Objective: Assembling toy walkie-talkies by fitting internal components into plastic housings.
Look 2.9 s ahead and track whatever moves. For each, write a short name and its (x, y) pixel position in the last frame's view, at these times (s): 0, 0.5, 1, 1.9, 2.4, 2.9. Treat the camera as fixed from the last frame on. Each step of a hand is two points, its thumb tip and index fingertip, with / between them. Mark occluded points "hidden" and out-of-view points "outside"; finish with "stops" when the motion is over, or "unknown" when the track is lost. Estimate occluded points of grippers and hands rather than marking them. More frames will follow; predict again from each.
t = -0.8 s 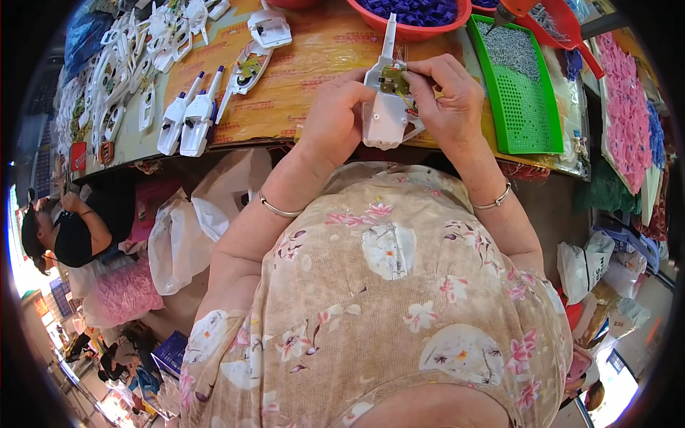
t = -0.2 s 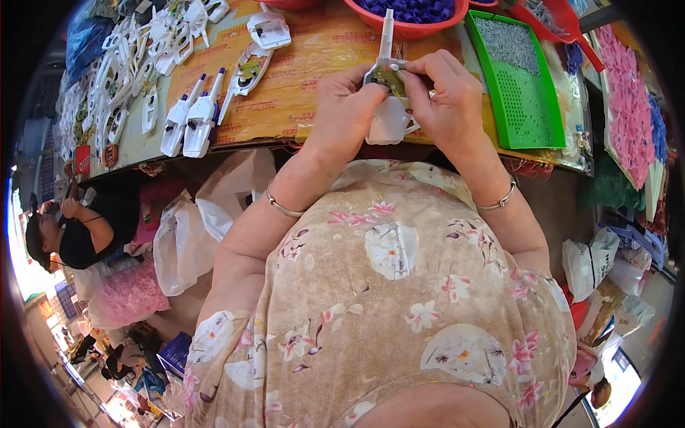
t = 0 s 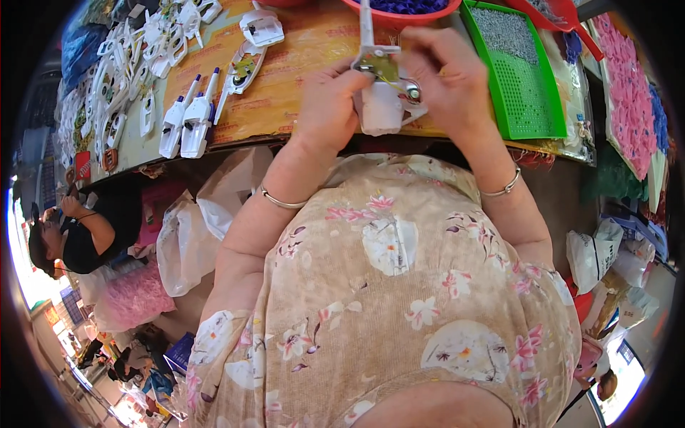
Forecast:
white walkie-talkie back housing with antenna: (379, 91) (365, 88) (359, 89) (370, 92) stops
white walkie-talkie front shell with speaker: (413, 100) (407, 89) (418, 81) (413, 98) stops
small olive-green circuit board: (379, 67) (360, 62) (360, 65) (374, 70) (382, 71) (402, 63)
left hand: (369, 75)/(383, 59) (349, 72)/(363, 57) (345, 74)/(359, 55) (363, 78)/(376, 63) (366, 78)/(381, 64) (368, 79)/(382, 68)
right hand: (402, 60)/(408, 52) (425, 101)/(413, 91) (464, 77)/(453, 72) (409, 72)/(402, 49) (406, 63)/(411, 53) (423, 63)/(428, 59)

